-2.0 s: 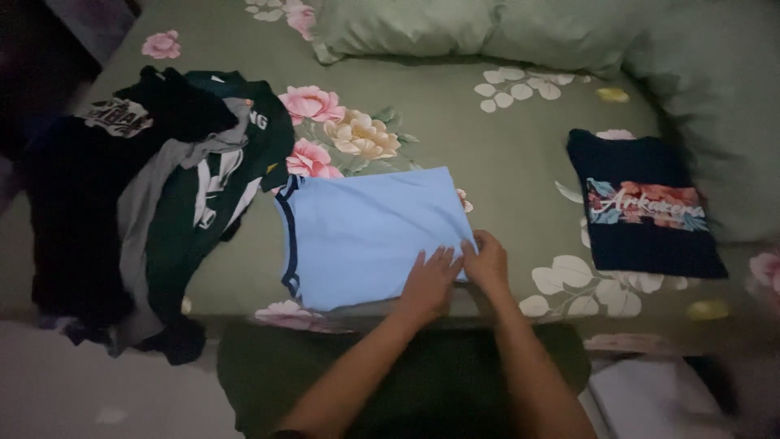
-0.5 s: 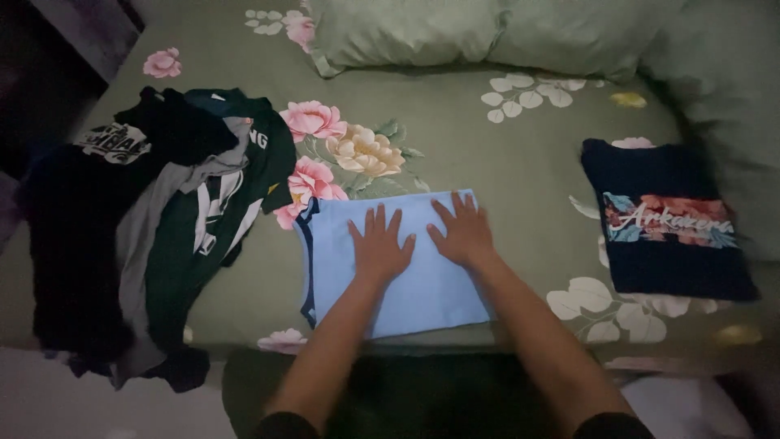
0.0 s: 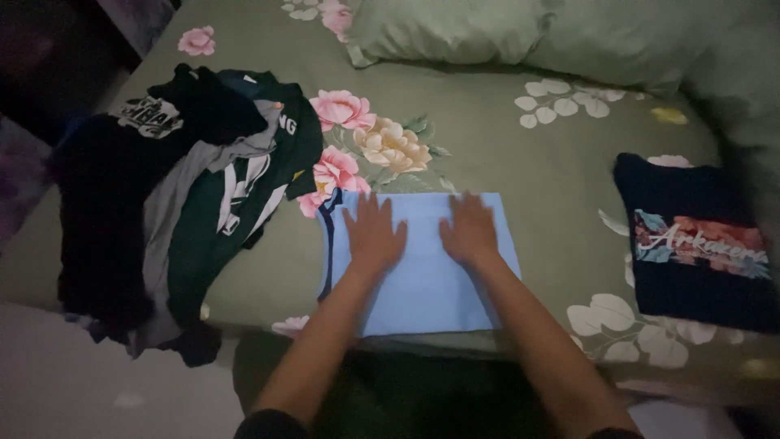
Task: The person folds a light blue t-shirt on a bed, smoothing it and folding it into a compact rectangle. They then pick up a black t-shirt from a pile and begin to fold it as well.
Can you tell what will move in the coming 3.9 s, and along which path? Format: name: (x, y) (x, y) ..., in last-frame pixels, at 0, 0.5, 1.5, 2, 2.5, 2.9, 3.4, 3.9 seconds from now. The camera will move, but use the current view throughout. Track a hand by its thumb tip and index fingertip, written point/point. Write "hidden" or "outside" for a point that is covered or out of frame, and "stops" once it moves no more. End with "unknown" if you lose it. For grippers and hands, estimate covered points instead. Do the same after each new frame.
left hand: (405, 220)/(388, 201) (368, 215)/(363, 199) (381, 252)/(374, 229) (386, 254)/(383, 228) (395, 260)/(389, 237) (397, 262)/(389, 238) (405, 277)/(404, 251) (404, 273)/(403, 248)
right hand: (441, 219)/(452, 197) (386, 231)/(390, 207) (387, 257)/(391, 234) (399, 264)/(402, 238) (399, 270)/(399, 246) (428, 290)/(432, 261) (409, 288)/(411, 261) (422, 287)/(425, 259)

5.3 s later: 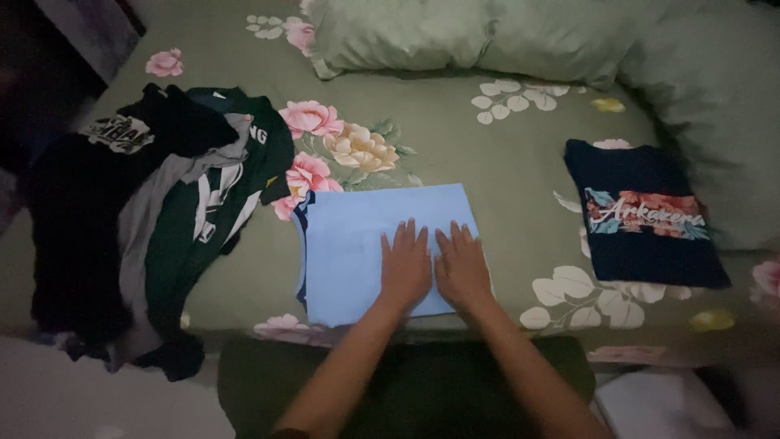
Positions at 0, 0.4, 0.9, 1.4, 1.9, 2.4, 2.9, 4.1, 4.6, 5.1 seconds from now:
left hand: (427, 251)/(424, 230) (419, 233)/(407, 216) (383, 229)/(371, 213) (407, 232)/(399, 214) (348, 218)/(332, 207) (361, 235)/(347, 199) (362, 256)/(356, 236) (407, 241)/(394, 222) (461, 238)/(469, 226) (440, 204)/(442, 199)
right hand: (438, 255)/(438, 233) (428, 238)/(431, 220) (421, 238)/(423, 219) (434, 210)/(439, 196) (378, 214)/(388, 194) (363, 241)/(365, 219) (370, 270)/(373, 242) (466, 267)/(475, 245) (474, 253)/(481, 258) (469, 278)/(473, 274)

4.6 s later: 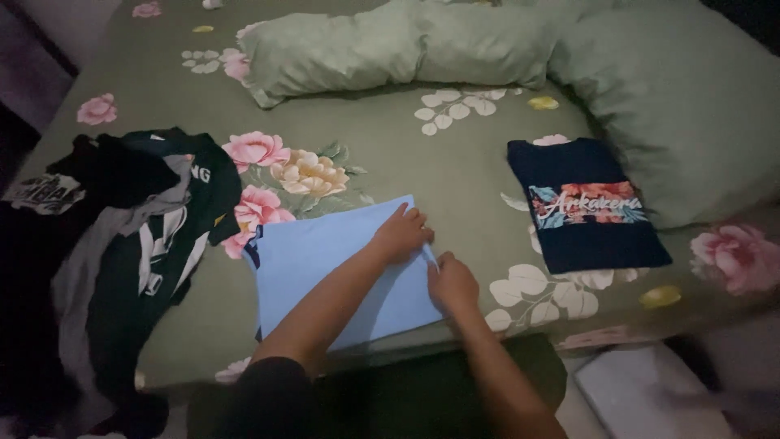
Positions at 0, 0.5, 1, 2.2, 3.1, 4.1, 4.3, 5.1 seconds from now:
light blue V-neck jersey t-shirt: (344, 276) (343, 280) (351, 262) (385, 237) stops
left hand: (420, 249)/(427, 236) (396, 218)/(397, 213) (345, 188)/(346, 183) (344, 314)/(342, 311) (383, 280)/(375, 254) (381, 278)/(369, 251) (361, 266)/(351, 251) (334, 271)/(328, 268)
right hand: (431, 264)/(439, 268) (429, 289)/(434, 284) (440, 228)/(439, 226) (446, 295)/(437, 291) (405, 280)/(406, 251) (405, 277)/(406, 250) (406, 274)/(411, 247) (450, 258)/(464, 252)

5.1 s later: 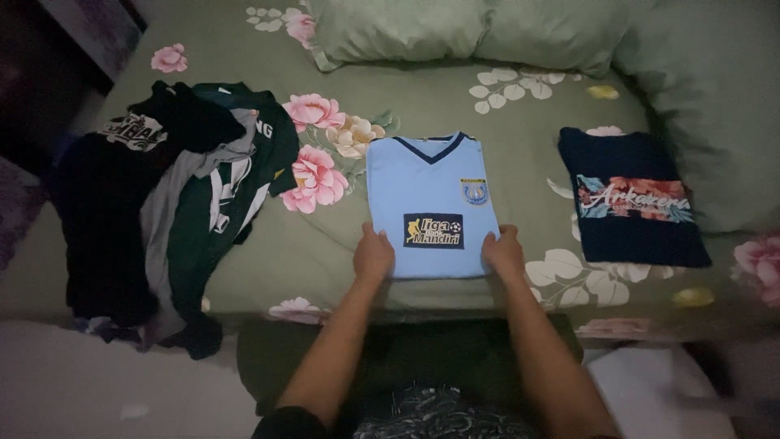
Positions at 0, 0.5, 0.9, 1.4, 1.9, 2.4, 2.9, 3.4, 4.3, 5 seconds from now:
left hand: (380, 233)/(373, 229) (382, 250)/(370, 246) (386, 208)/(366, 199) (389, 159)/(374, 151) (378, 160)/(378, 153) (429, 172)/(425, 158) (439, 186)/(429, 163) (433, 205)/(423, 187) (440, 236)/(433, 215) (414, 235)/(407, 214)
right hand: (490, 235)/(503, 231) (488, 254)/(500, 243) (472, 216)/(487, 198) (419, 178)/(423, 160) (397, 170)/(401, 150) (441, 164)/(452, 146) (445, 170)/(464, 149) (441, 196)/(452, 175) (444, 229)/(448, 209) (443, 234)/(446, 213)

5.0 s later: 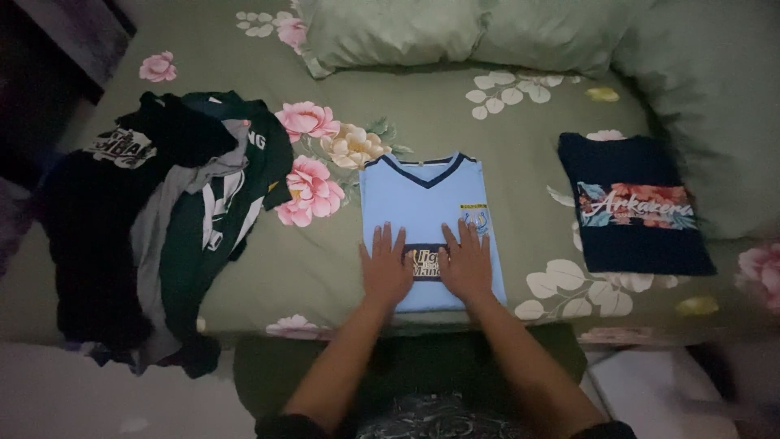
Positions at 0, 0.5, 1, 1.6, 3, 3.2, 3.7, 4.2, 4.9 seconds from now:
light blue V-neck jersey t-shirt: (430, 234) (430, 234) (430, 234) (428, 234) (425, 234) (426, 233) (436, 228) (478, 223) (578, 213)
left hand: (411, 251)/(404, 229) (400, 260)/(391, 238) (390, 262)/(380, 240) (384, 231)/(359, 214) (394, 215)/(381, 208) (399, 219)/(388, 210) (425, 216)/(414, 192) (462, 215)/(452, 178) (562, 203)/(547, 171)
right hand: (441, 248)/(443, 227) (409, 262)/(413, 236) (395, 264)/(392, 240) (479, 230)/(498, 216) (458, 218)/(465, 197) (467, 216)/(467, 196) (468, 199)/(468, 179) (512, 199)/(510, 174) (628, 194)/(622, 166)

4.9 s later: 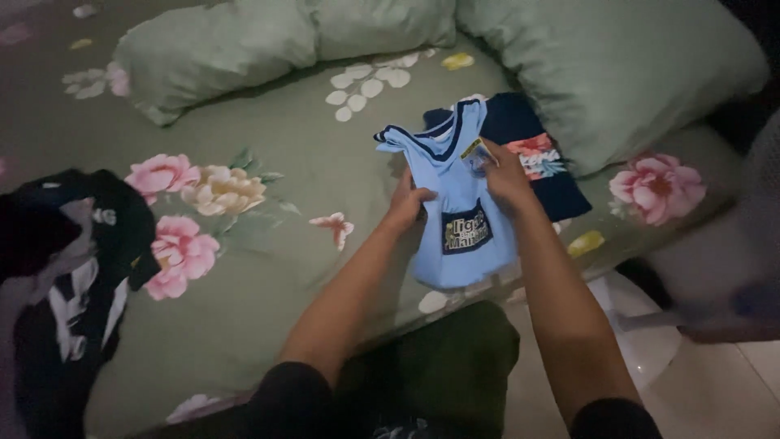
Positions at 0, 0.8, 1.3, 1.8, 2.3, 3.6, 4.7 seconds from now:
light blue V-neck jersey t-shirt: (455, 198) (501, 164) (503, 163) (509, 167) stops
left hand: (436, 193)/(419, 163) (477, 150)/(437, 136) (462, 185)/(447, 156) (475, 186)/(458, 166) (489, 171)/(464, 146) (378, 224)/(368, 203) (212, 309)/(186, 288)
right hand: (487, 168)/(475, 142) (537, 150)/(547, 132) (556, 150)/(563, 122) (540, 155)/(545, 157) (506, 149)/(519, 131) (395, 207)/(396, 187) (261, 279)/(265, 251)

